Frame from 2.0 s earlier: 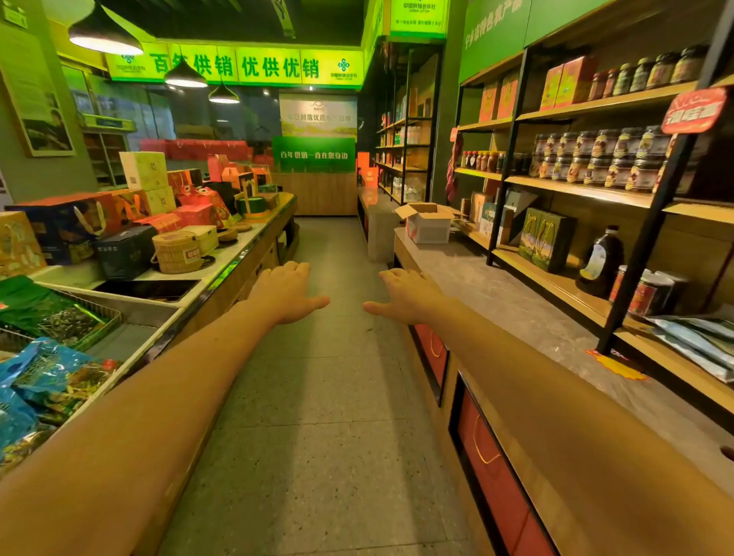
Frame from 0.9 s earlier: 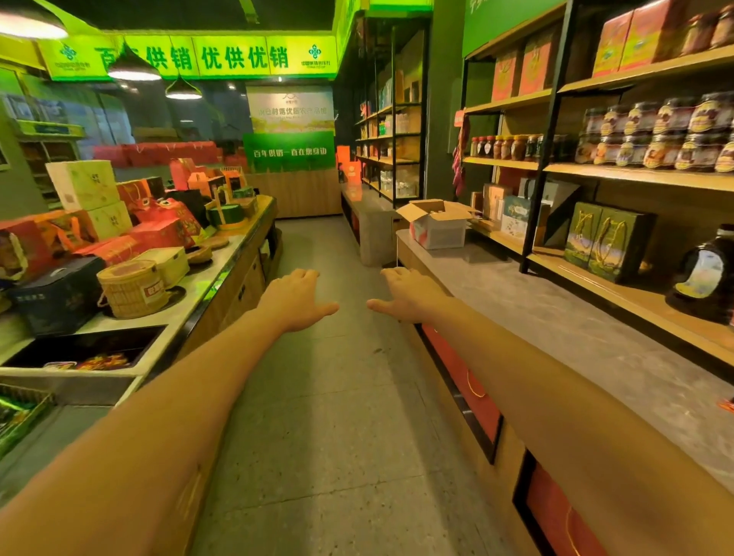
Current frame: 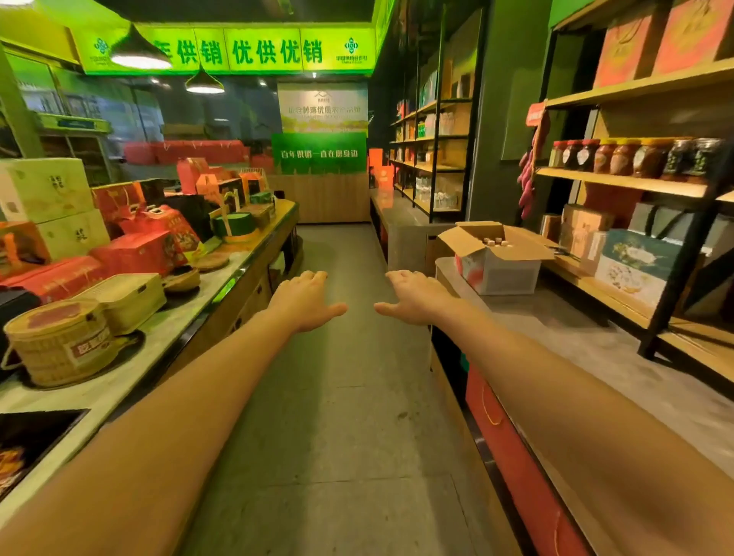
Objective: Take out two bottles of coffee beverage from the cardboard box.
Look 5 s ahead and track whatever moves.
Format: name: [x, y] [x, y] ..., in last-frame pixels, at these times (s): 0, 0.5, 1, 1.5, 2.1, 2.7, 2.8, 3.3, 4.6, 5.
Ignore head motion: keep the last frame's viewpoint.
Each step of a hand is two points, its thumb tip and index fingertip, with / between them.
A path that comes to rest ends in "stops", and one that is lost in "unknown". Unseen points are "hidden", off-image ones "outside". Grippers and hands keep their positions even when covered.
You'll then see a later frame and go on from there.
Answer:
Nescafe coffee bottle: hidden hidden hidden hidden hidden [496, 239] [496, 239] [503, 248] [483, 192] [444, 174]
Nescafe coffee bottle: hidden hidden hidden hidden hidden [504, 244] [504, 244] [508, 254] [493, 194] [452, 175]
left hand: [349, 303]/[324, 270] [337, 230]/[323, 213] [362, 203]/[351, 192] [382, 199]/[374, 192] [439, 201]/[439, 195] [497, 229]/[503, 227] [500, 236]/[507, 234] [504, 250]/[509, 249] [492, 189]/[493, 189] [449, 168]/[449, 170]
right hand: [373, 304]/[387, 271] [352, 235]/[362, 218] [372, 205]/[379, 194] [391, 200]/[396, 191] [446, 204]/[454, 205] [501, 237]/[514, 240] [504, 241]/[515, 244] [505, 252]/[511, 255] [495, 191]/[497, 189] [452, 171]/[452, 170]

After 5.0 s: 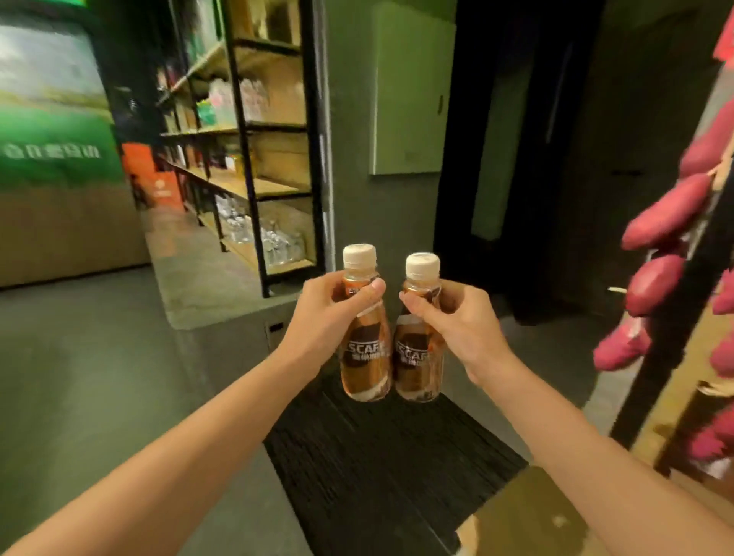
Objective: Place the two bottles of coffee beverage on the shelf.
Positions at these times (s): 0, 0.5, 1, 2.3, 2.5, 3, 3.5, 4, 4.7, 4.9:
Nescafe coffee bottle: [364, 327] [86, 273] [74, 232] [194, 168] [210, 166] [234, 164] [251, 166] [255, 167] [261, 169] [251, 165]
Nescafe coffee bottle: [419, 330] [150, 271] [120, 228] [202, 173] [215, 169] [239, 164] [256, 168] [258, 167] [265, 169] [255, 166]
left hand: [384, 284]/[382, 294] [94, 236]/[102, 244] [83, 213]/[87, 214] [203, 160]/[206, 160] [216, 157]/[222, 158] [239, 156]/[245, 158] [256, 160]/[260, 164] [256, 168]/[263, 171] [260, 181]/[266, 178] [250, 175]/[256, 170]
right hand: [401, 296]/[401, 293] [129, 244]/[134, 240] [109, 210]/[112, 208] [205, 163]/[209, 165] [217, 160]/[221, 161] [241, 156]/[243, 158] [257, 160]/[262, 165] [256, 168]/[265, 173] [260, 182]/[270, 183] [254, 177]/[265, 173]

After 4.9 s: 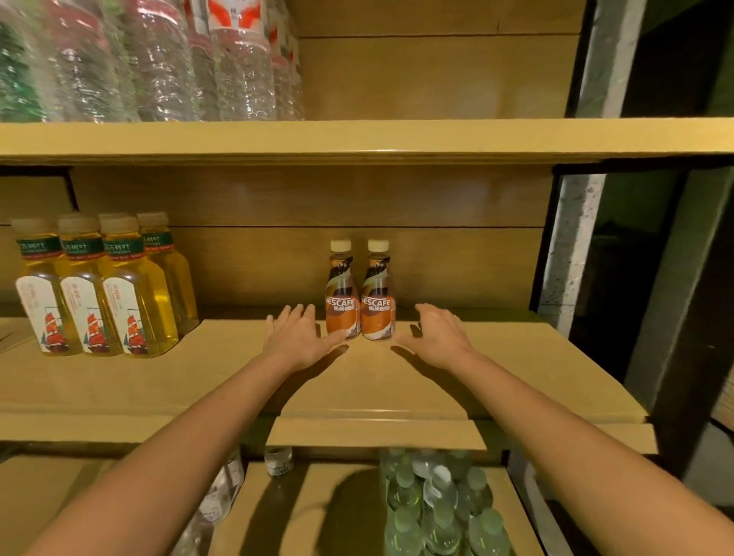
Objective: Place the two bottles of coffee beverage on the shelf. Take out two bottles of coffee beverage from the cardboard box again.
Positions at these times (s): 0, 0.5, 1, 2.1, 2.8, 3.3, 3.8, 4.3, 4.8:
left hand: [349, 329]/[315, 302] [684, 467]/[600, 354] unknown
right hand: [394, 333]/[416, 305] [646, 450]/[637, 371] unknown

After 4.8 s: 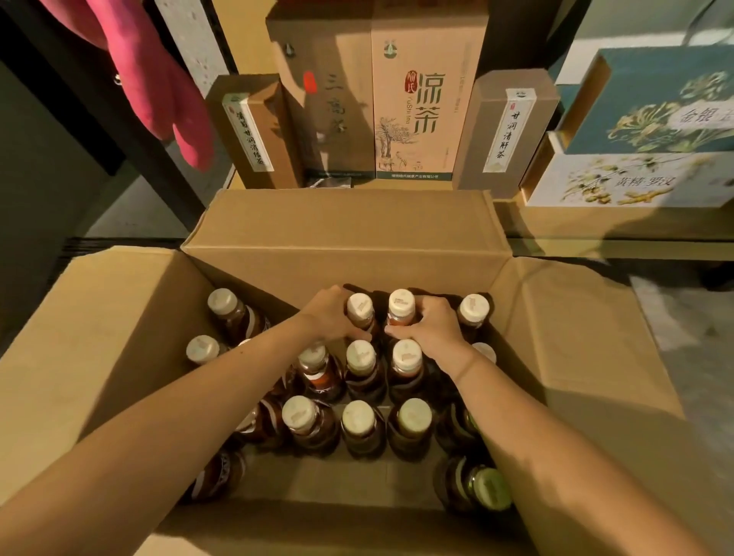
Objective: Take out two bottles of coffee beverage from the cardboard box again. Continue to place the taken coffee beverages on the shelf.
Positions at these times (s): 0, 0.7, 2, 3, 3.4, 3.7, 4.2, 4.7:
Nescafe coffee bottle: [360, 316] [33, 195] hidden hidden hidden outside outside outside
Nescafe coffee bottle: [400, 316] [140, 171] hidden hidden hidden outside outside outside
left hand: [371, 334]/[365, 311] [21, 115]/[62, 110] unknown
right hand: [384, 329]/[394, 304] [105, 116]/[121, 94] unknown

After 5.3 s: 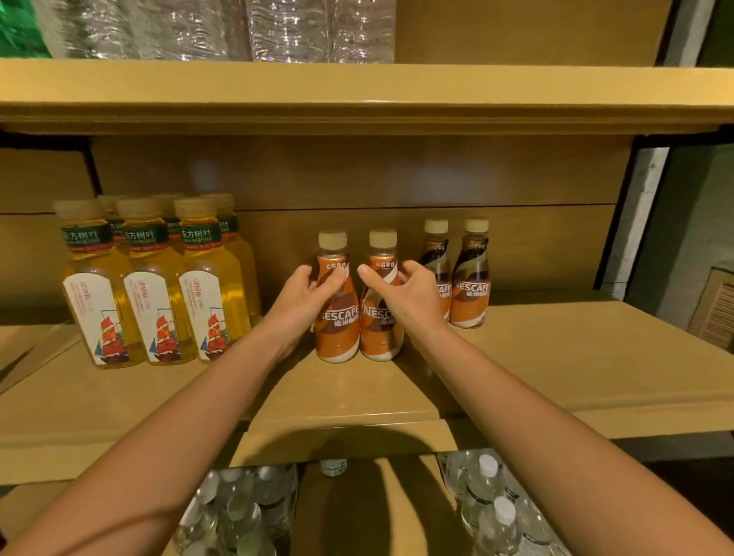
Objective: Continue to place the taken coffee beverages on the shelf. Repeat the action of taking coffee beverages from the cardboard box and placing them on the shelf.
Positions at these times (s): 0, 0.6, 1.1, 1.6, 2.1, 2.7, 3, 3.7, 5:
Nescafe coffee bottle: [336, 299] [325, 290] [323, 283] stops
Nescafe coffee bottle: [382, 297] [369, 288] [364, 281] stops
left hand: [350, 273]/[339, 268] [335, 334]/[313, 323] [330, 326]/[303, 316] [549, 412]/[497, 346] unknown
right hand: [362, 268]/[382, 265] [358, 334]/[381, 326] [354, 333]/[376, 328] [536, 397]/[564, 342] unknown

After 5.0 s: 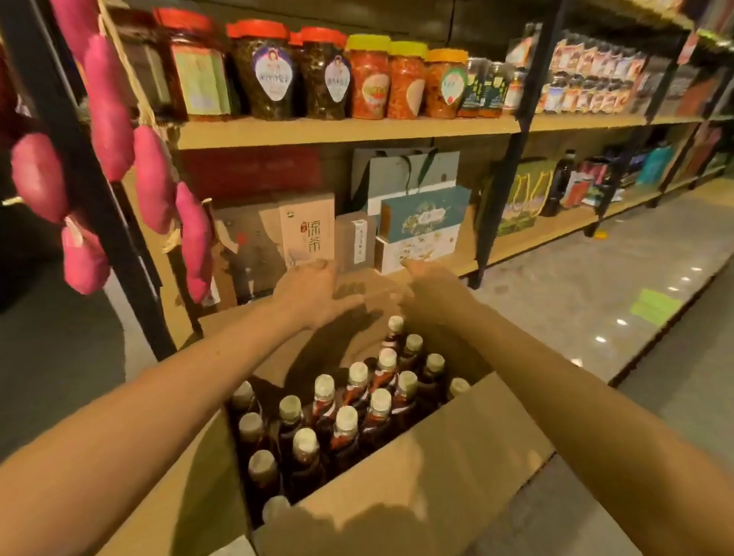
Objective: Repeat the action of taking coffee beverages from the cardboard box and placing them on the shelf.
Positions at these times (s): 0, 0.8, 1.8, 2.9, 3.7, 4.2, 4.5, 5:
Nescafe coffee bottle: [289, 423] [289, 423] [300, 410] hidden hidden hidden hidden hidden
left hand: [364, 290]/[340, 259] [306, 407]/[275, 382] [314, 409]/[303, 399] unknown
right hand: [395, 294]/[402, 272] [313, 401]/[304, 372] [322, 413]/[316, 395] unknown

